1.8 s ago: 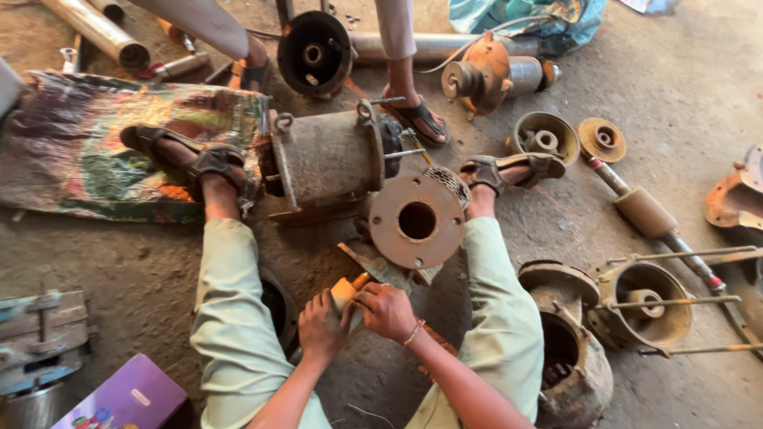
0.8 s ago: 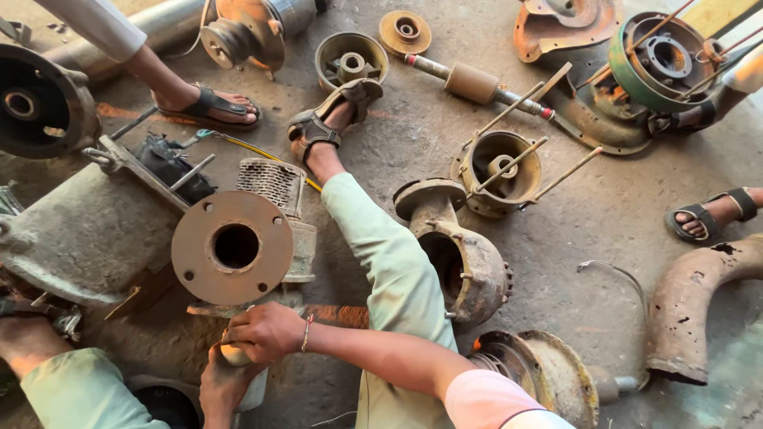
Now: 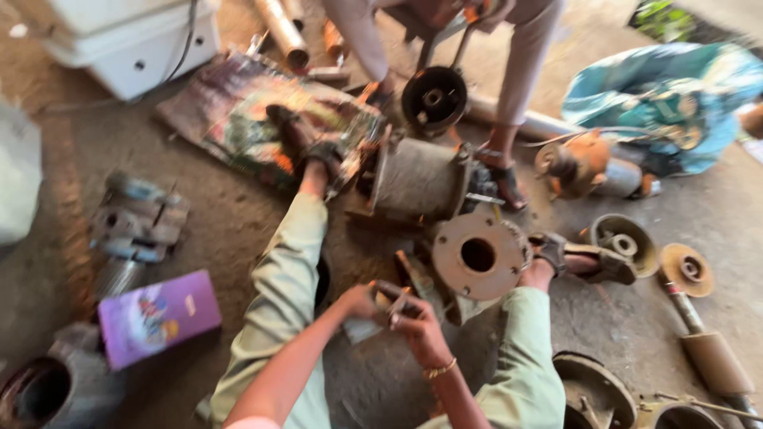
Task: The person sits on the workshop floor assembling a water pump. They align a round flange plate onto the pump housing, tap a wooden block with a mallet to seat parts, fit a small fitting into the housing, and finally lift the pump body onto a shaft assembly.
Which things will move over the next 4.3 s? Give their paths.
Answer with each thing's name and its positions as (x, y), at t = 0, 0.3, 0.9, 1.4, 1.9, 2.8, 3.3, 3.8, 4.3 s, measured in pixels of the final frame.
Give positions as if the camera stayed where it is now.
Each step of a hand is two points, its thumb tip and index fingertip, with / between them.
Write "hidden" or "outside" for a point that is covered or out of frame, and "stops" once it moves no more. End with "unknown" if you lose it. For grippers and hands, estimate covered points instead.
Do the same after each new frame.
left hand: (395, 326)/(386, 289) (398, 329)/(379, 292) (394, 326)/(382, 288) (390, 332)/(382, 287) (397, 329)/(389, 297) (399, 321)/(398, 308) (383, 322)/(379, 287) (385, 324)/(387, 307) (383, 335)/(371, 289)
right hand: (394, 321)/(393, 313) (414, 299)/(410, 291) (415, 289)/(411, 284) (416, 294)/(412, 286) (416, 294)/(412, 286) (412, 297)/(408, 290) (404, 298)/(403, 291) stops

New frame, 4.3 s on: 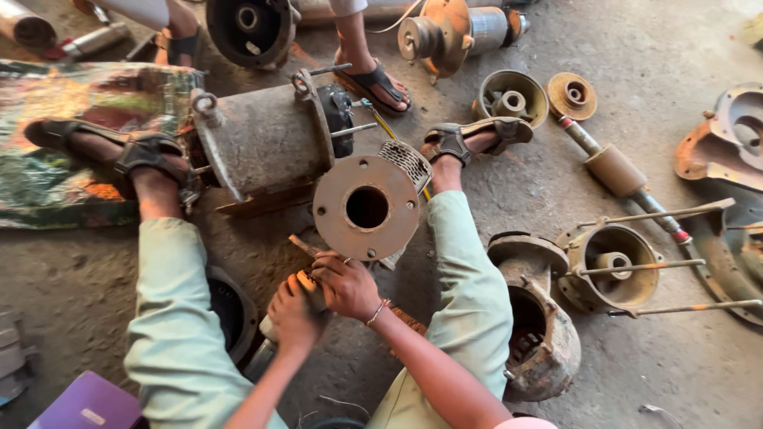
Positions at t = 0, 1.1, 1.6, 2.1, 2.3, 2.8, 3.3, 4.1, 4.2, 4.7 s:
cylindrical metal rotor on a shaft: (293, 309) (301, 308) (312, 299) (316, 304) (313, 306) (310, 310) (308, 308) (300, 302) stops
left hand: (327, 310)/(290, 275) (331, 301)/(309, 272) (336, 292)/(312, 277) (345, 304)/(311, 277) (342, 304)/(313, 279) (335, 302)/(309, 278) (332, 306)/(309, 276) (318, 299)/(297, 267) (322, 307)/(299, 273) (323, 310)/(296, 276)
right hand: (323, 281)/(315, 275) (329, 276)/(319, 272) (336, 269)/(329, 265) (341, 273)/(333, 271) (340, 274)/(332, 270) (338, 277)/(331, 273) (335, 277)/(328, 271) (322, 271)/(315, 267) stops

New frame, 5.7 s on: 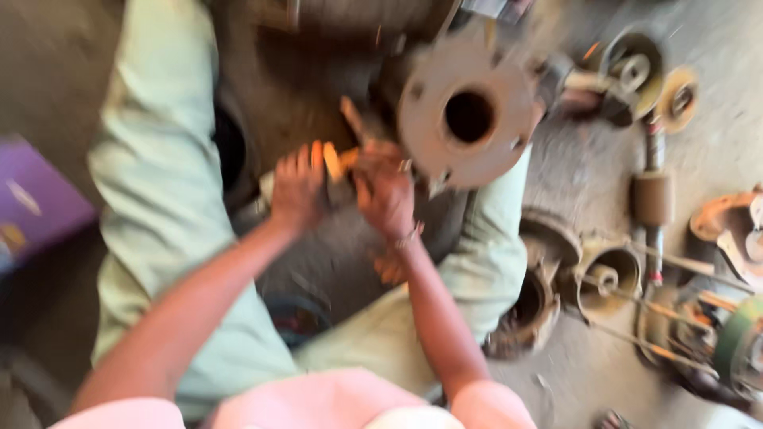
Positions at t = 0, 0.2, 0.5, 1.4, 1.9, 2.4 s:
cylindrical metal rotor on a shaft: (298, 179) (311, 190) (310, 191) (308, 188) (310, 186) (312, 180)
left hand: (333, 198)/(316, 141) (334, 210)/(317, 155) (340, 206)/(322, 167) (328, 188)/(315, 152) (339, 206)/(332, 157) (333, 232)/(348, 189)

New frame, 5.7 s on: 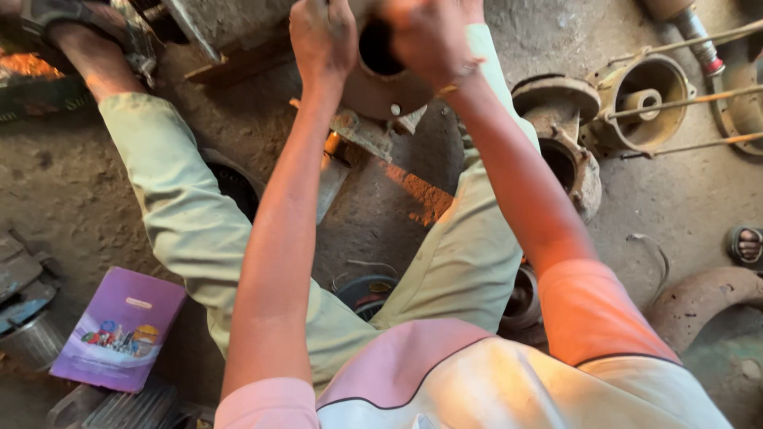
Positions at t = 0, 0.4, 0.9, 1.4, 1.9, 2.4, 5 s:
left hand: outside outside/(337, 10) outside/(339, 7) outside/(342, 6) outside/(345, 3) outside unknown
right hand: (397, 18)/(386, 14) (407, 20)/(387, 6) (381, 18)/(374, 9) (392, 24)/(380, 12) (401, 15)/(396, 12) (393, 1)/outside unknown

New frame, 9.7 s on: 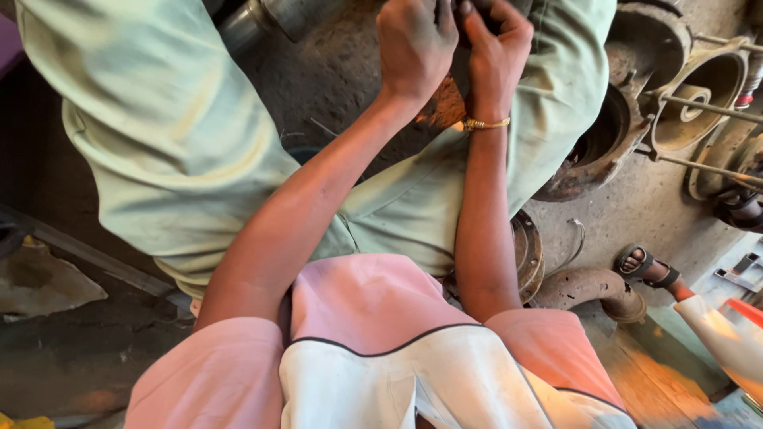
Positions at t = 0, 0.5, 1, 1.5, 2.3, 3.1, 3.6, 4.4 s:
right hand: (470, 7)/(464, 11) (468, 4)/(465, 6) outside outside outside outside outside outside

